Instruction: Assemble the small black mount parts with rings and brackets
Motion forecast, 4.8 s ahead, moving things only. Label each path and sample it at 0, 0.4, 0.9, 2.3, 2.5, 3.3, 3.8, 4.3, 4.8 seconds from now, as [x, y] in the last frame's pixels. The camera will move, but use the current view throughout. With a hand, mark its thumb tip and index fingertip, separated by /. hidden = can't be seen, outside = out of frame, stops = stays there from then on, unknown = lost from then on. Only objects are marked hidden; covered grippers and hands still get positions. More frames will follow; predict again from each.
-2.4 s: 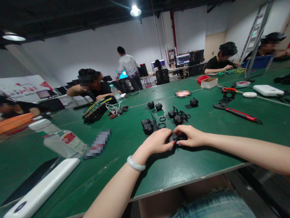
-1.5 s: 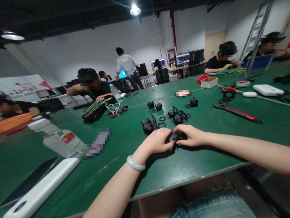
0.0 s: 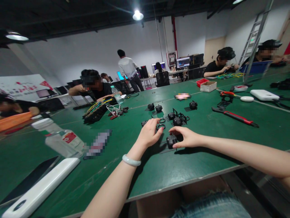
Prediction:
black mount assembly with slotted bracket: [172, 141] [173, 141] [185, 116] [194, 108] stops
right hand: [175, 148]/[169, 132] [176, 148]/[170, 132] [188, 121]/[187, 108] [199, 111]/[199, 104] [199, 110]/[199, 104] [192, 114]/[189, 106] [188, 123]/[183, 112] [186, 126]/[180, 117] [186, 127]/[180, 118]

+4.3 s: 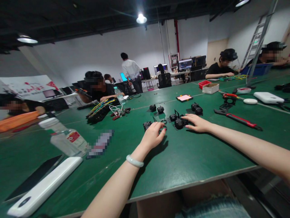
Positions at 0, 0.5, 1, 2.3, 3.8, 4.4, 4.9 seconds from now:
round black mount part: [179, 124] [179, 123] [178, 124] [171, 133] [169, 139] stops
black slotted bracket: [185, 122] [185, 122] [184, 122] [179, 133] [177, 139] stops
left hand: [165, 130]/[166, 127] [166, 130]/[166, 128] [166, 131]/[167, 128] [172, 140]/[173, 131] [173, 147]/[174, 135] [173, 145]/[173, 134] [173, 144]/[173, 132]
right hand: [188, 128]/[182, 118] [187, 128]/[182, 119] [188, 127]/[182, 120] [186, 136]/[177, 131] [183, 143]/[174, 139] [184, 143]/[174, 135] [184, 142]/[175, 132]

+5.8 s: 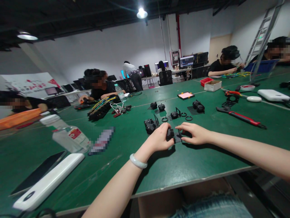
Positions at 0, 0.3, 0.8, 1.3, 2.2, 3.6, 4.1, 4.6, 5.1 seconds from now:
left hand: [173, 139]/[173, 131] [173, 140]/[174, 131] [174, 141]/[176, 131] [176, 142]/[175, 132] [177, 139]/[176, 131] [178, 141]/[177, 132] [180, 142]/[178, 131] [181, 143]/[177, 126] [183, 143]/[178, 125]

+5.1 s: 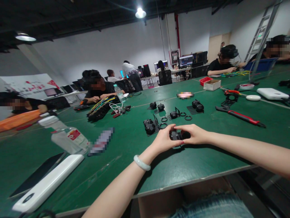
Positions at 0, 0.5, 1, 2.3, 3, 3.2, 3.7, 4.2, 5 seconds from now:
black plastic ring: [188, 118] [188, 118] [188, 118] [187, 121] [181, 128] [179, 131] [178, 133] stops
right hand: [183, 143]/[174, 129] [186, 129]/[181, 119] [188, 123]/[185, 117] [185, 125]/[184, 121] [183, 133]/[179, 127] [182, 136]/[178, 129] [181, 138]/[177, 131] stops

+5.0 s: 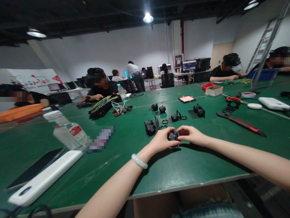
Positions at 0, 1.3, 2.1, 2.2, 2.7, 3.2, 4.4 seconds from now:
right hand: [179, 140]/[177, 134] [178, 129]/[179, 135] [180, 138]/[175, 132] [180, 136]/[175, 132] [177, 130]/[179, 135] [183, 142]/[176, 132] [180, 136]/[176, 132]

